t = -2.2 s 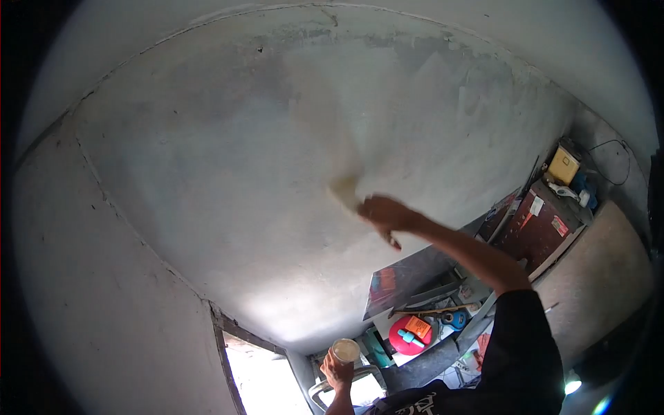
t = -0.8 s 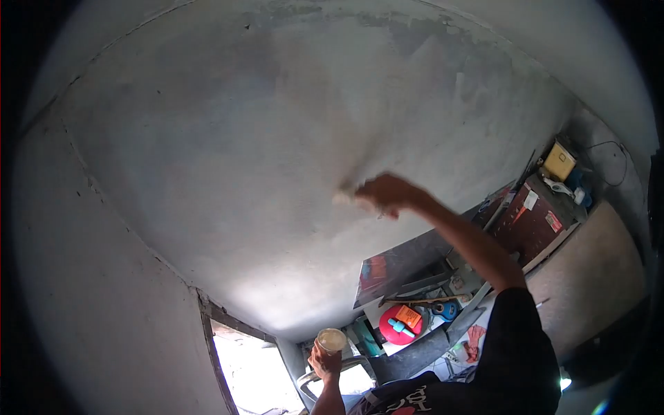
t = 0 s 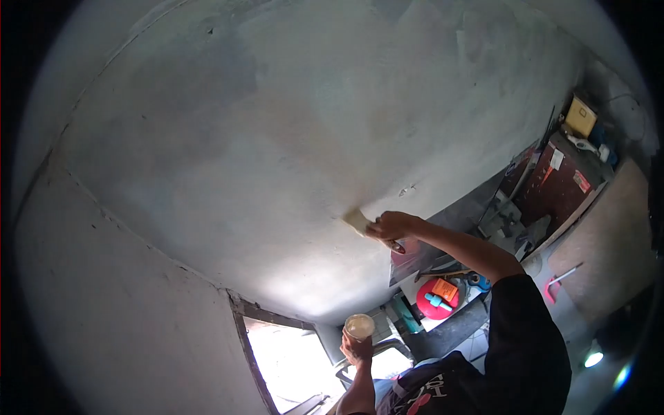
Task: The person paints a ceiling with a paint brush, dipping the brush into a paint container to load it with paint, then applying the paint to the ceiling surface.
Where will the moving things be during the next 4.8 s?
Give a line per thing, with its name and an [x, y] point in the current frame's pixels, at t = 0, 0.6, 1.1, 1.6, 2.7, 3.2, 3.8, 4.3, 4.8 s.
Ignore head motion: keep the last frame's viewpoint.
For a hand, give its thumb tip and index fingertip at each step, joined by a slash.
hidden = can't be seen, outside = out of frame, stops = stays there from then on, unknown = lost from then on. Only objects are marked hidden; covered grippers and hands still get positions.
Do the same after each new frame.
paint brush: [371, 230] [385, 34] [381, 234] [406, 13] [387, 56] [383, 236] [342, 107] [386, 211] [391, 100]
right hand: [379, 233]/[372, 227] [380, 28]/[386, 26] [385, 240]/[378, 232] [403, 18]/[404, 7] [386, 63]/[390, 61] [392, 240]/[382, 236] [348, 119]/[342, 108] [405, 225]/[384, 212] [393, 109]/[388, 97]

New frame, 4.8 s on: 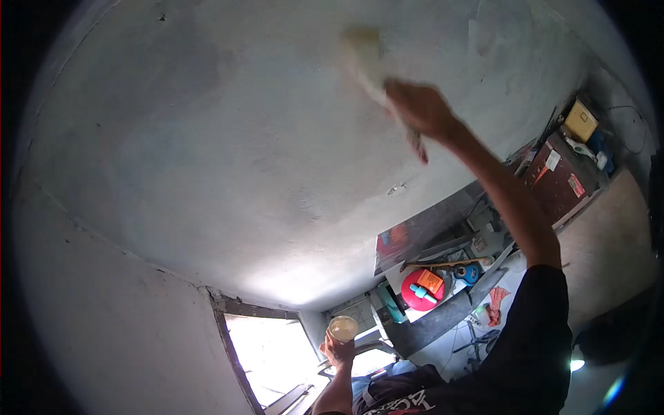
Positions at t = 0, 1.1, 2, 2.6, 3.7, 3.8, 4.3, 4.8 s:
paint brush: [386, 95] [440, 362] [457, 397] [433, 394] [395, 395] [399, 395] [422, 394] [441, 392]
small round paint container: [342, 330] [350, 331] [342, 336] [381, 357] [383, 377] [384, 377] [398, 368] [410, 360]
left hand: [352, 336]/[333, 329] [358, 338]/[340, 328] [358, 342]/[341, 332] [392, 361]/[380, 344] [392, 380]/[377, 362] [395, 380]/[379, 361] [409, 376]/[394, 355] [422, 366]/[409, 346]
right hand: [388, 106]/[383, 92] [437, 362]/[440, 366] [460, 394]/[449, 398] [435, 393]/[427, 397] [388, 390]/[387, 399] [391, 389]/[388, 398] [417, 391]/[410, 400] [440, 384]/[433, 395]

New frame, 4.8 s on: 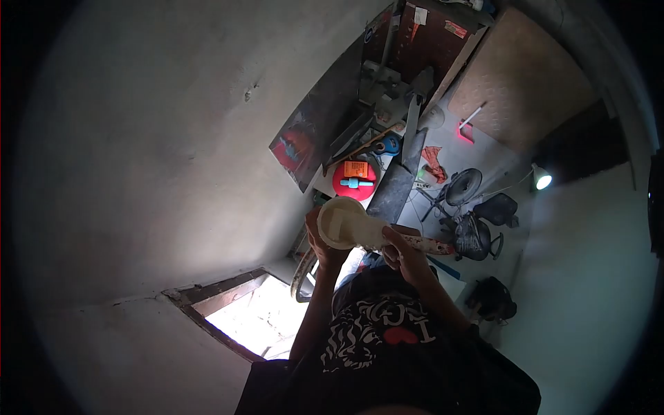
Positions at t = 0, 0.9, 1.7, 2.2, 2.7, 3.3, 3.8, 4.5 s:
paint brush: [395, 238] [390, 226] [398, 230] [403, 233] [398, 230] [399, 228] [400, 228] [408, 227]
left hand: [360, 224]/[328, 208] [352, 219]/[327, 201] [358, 223]/[331, 205] [363, 226]/[334, 207] [361, 227]/[336, 208] [362, 225]/[337, 207] [361, 226]/[336, 207] [363, 228]/[341, 211]
right hand: [387, 228]/[389, 245] [385, 216]/[385, 231] unknown

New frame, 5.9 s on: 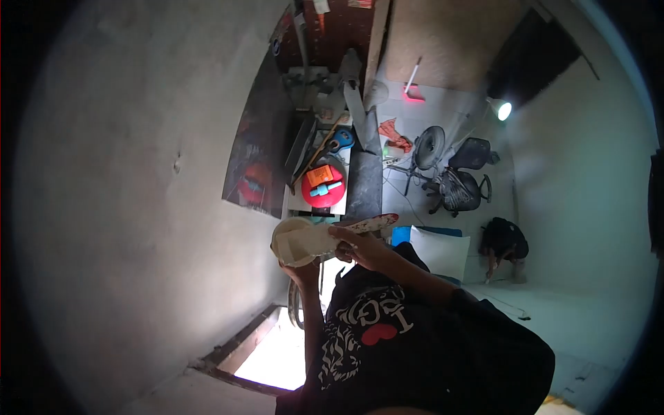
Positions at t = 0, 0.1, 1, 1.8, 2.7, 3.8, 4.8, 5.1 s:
paint brush: [337, 236] [342, 231] [337, 236] [331, 240] [335, 247] [341, 249] [321, 238] [313, 234]
small round paint container: [296, 242] [298, 241] [290, 248] [291, 253] [294, 255] [297, 257] [284, 250] [280, 251]
left hand: [318, 243]/[292, 235] [322, 241]/[294, 232] [320, 248]/[284, 235] [323, 253]/[295, 239] [319, 256]/[292, 244] [323, 257]/[294, 244] [297, 250]/[271, 245] [298, 251]/[270, 246]
right hand: [333, 230]/[331, 241] [336, 226]/[334, 238] [328, 233]/[324, 243] [324, 237]/[324, 248] [324, 247]/[332, 257] [329, 249]/[331, 259] [315, 232]/[321, 240] [310, 229]/[315, 239]

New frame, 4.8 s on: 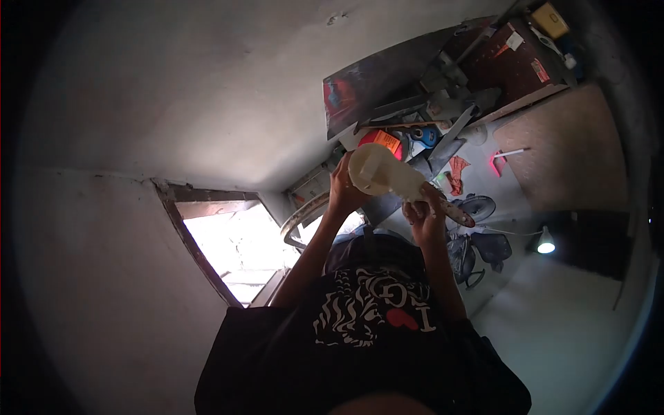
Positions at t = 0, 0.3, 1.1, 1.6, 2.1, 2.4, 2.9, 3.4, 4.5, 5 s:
paint brush: [423, 194] [417, 184] [433, 32] outside outside [367, 17] hidden [370, 27] [345, 70] hidden
small round paint container: [371, 169] [357, 166] [331, 171] [335, 169] [335, 170] [338, 172] stops
left hand: [379, 180]/[367, 155] [369, 181]/[354, 154] [335, 181]/[318, 161] [332, 181]/[318, 163] [335, 181]/[322, 163] [337, 186]/[324, 163] [339, 187]/[331, 163] stops
right hand: [425, 185]/[420, 195] [419, 178]/[413, 189] [439, 27]/[425, 36] outside outside [364, 9]/[362, 19] unknown

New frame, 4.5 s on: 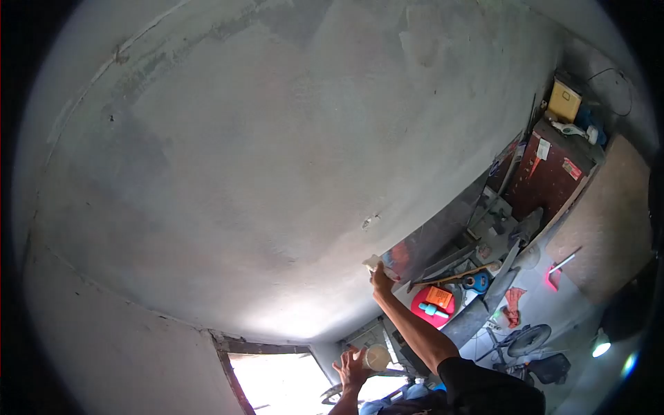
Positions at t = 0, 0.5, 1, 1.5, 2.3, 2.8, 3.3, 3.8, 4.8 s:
paint brush: [381, 269] [377, 51] [404, 239] [391, 22] [399, 209] [403, 121] [405, 226] [392, 80] [409, 62]
right hand: [377, 255]/[374, 264] [382, 36]/[368, 50] [403, 229]/[398, 239] [383, 7]/[378, 24] [398, 198]/[402, 205] [404, 113]/[395, 118] [405, 216]/[403, 223] [392, 69]/[389, 82] [412, 49]/[405, 62]

